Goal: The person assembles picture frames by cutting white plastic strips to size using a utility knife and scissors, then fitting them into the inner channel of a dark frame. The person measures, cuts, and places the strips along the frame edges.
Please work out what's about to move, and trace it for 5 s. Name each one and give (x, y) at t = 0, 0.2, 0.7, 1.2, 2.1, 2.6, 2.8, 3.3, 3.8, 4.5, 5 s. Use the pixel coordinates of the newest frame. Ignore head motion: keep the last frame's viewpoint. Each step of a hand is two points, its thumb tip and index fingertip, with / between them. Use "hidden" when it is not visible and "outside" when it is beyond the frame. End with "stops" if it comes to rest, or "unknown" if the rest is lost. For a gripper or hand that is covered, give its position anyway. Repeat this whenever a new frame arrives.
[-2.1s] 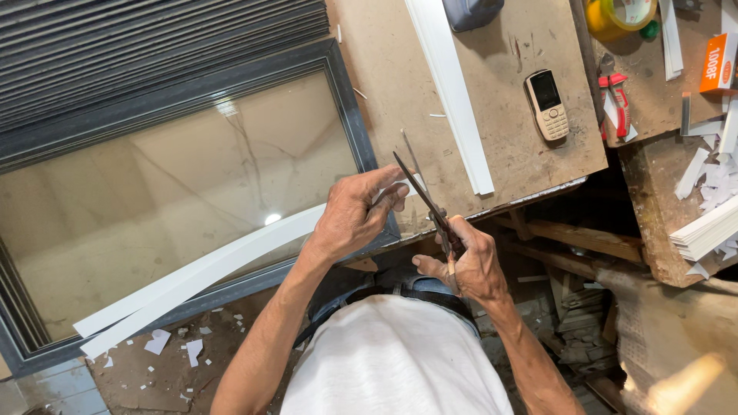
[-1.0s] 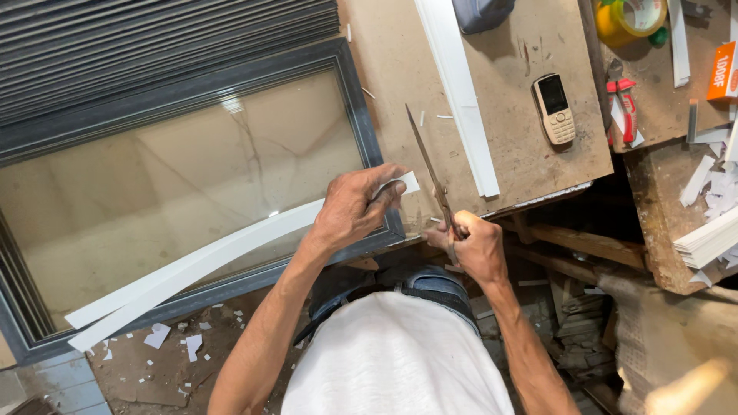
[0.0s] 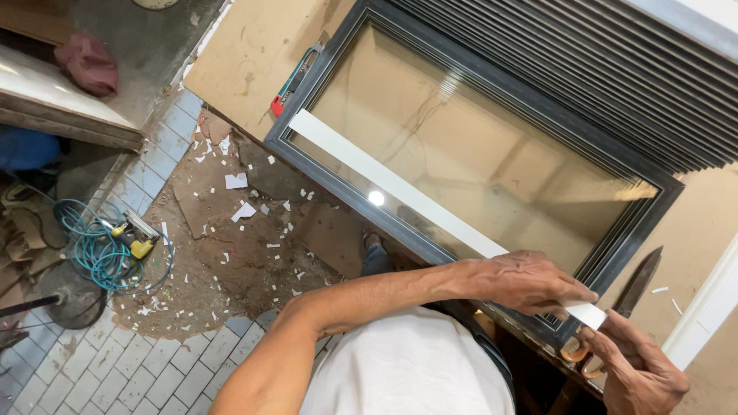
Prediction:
long white strip: (438, 214) (442, 215) (479, 200) (484, 176) (458, 104) stops
long white strip: (438, 217) (441, 217) (478, 200) (439, 197) (405, 204) (402, 206) (396, 215) (340, 224) stops
left hand: (563, 318)/(594, 300) (568, 316)/(598, 298) (486, 221)/(488, 197) (434, 208)/(427, 196) (446, 60)/(409, 11) (363, 148)/(317, 115) (338, 162)/(301, 137) (313, 155)/(297, 135) (535, 275)/(541, 261) (560, 281)/(565, 271) (648, 315)/(657, 308)
right hand: (594, 331)/(606, 318) (599, 326)/(610, 314) (641, 297)/(650, 286) (656, 248)/(671, 239) (649, 261)/(665, 247) (517, 331)/(549, 314) (519, 334)/(553, 316) (644, 391)/(662, 384) outside outside outside

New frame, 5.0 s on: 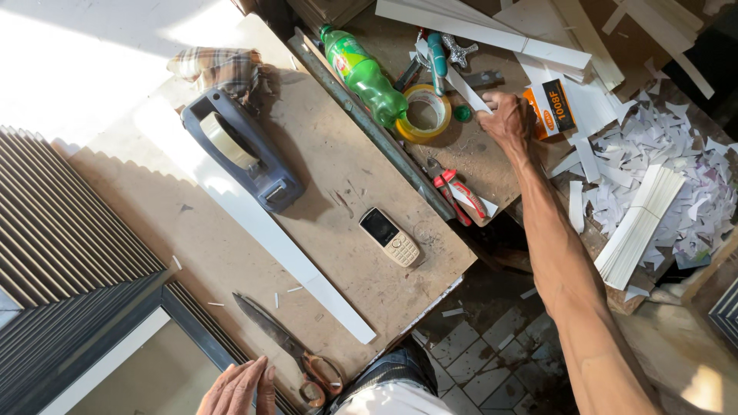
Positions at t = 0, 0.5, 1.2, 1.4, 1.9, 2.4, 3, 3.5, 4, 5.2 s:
narrow short white strip: (466, 89) (469, 102) (468, 115) (463, 117) (482, 133) stops
rubber-banded bundle of white strips: (640, 225) (640, 225) (640, 225) (640, 225) (641, 221) (665, 222) (295, 330) (245, 338) (247, 323) (425, 270)
left hand: (264, 364)/(258, 356) (277, 368)/(274, 357) (378, 294)/(375, 286) (438, 260)/(437, 248) (480, 232)/(484, 217) (462, 291)/(463, 278) outside outside outside (436, 309)/(422, 271)
right hand: (483, 109)/(486, 93) (493, 144)/(495, 133) (485, 153)/(492, 141) (487, 153)/(488, 146) (625, 205)/(670, 197) (667, 237)/(670, 227) (306, 350)/(283, 335) (233, 357)/(217, 342) (233, 347)/(219, 325) (450, 307)/(445, 260)

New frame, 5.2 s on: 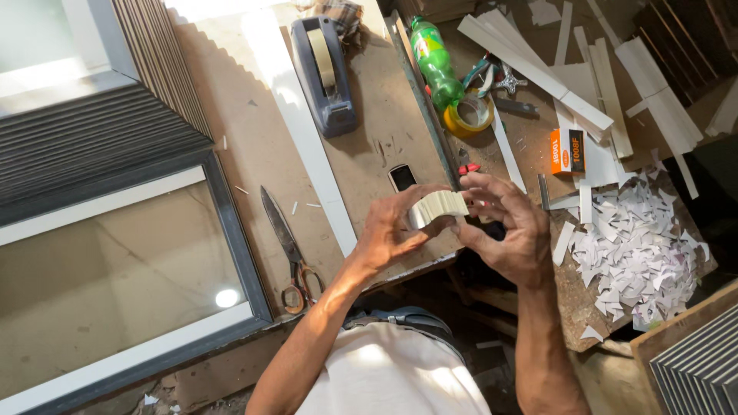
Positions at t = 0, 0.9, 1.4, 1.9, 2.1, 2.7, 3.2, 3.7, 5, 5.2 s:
rubber-banded bundle of white strips: (436, 207) (416, 210) (443, 236) (514, 163) (535, 142) stops
small stack of white strips: hidden (457, 202) (538, 216) outside (624, 253) (334, 246) (271, 205) (261, 193) stops
left hand: (441, 226)/(442, 189) (431, 225)/(435, 196) (455, 244)/(450, 219) (553, 125)/(529, 139) (553, 134)/(534, 132) (329, 205)/(327, 206) (170, 254)/(172, 236) (157, 283)/(166, 271) (80, 335)/(95, 324) (87, 330)/(101, 319)
right hand: (455, 225)/(469, 176) (454, 214)/(456, 186) (524, 215)/(522, 211) outside (667, 322)/(669, 317) (376, 298)/(381, 268) (301, 242)/(310, 228) (301, 225)/(312, 218) (309, 222)/(310, 220) (299, 230)/(311, 221)

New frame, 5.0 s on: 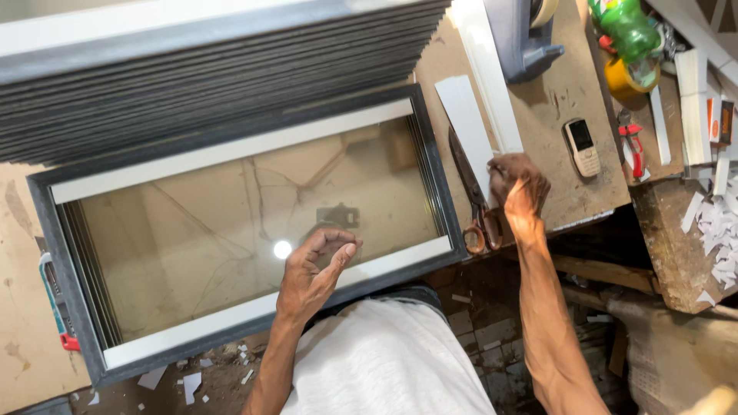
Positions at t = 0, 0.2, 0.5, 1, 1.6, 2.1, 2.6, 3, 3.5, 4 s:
large metal scissors: (474, 196) (474, 196) (474, 196) (474, 196) (471, 197) (567, 163) (565, 171) stops
small stack of white strips: (469, 136) (467, 134) (470, 132) (480, 131) (485, 133) (485, 133) (480, 133) stops
short white strip: hidden hidden hidden hidden hidden hidden hidden (531, 138) (403, 194) (412, 188)
left hand: (354, 248)/(353, 241) (355, 244)/(354, 237) (358, 247)/(356, 239) (369, 262)/(366, 254) (370, 259)/(368, 251) (387, 266)/(382, 256) (373, 252)/(369, 244) (418, 232)/(417, 223) (416, 222)/(422, 228) (405, 179)/(383, 150)
right hand: (491, 167)/(492, 165) (475, 175)/(487, 167) (482, 166)/(494, 158) (482, 157)/(490, 144) (471, 202)/(476, 190) (553, 173)/(563, 159) (486, 181)/(504, 193) (523, 200)/(510, 203) (446, 260)/(430, 262) (430, 245)/(430, 257)

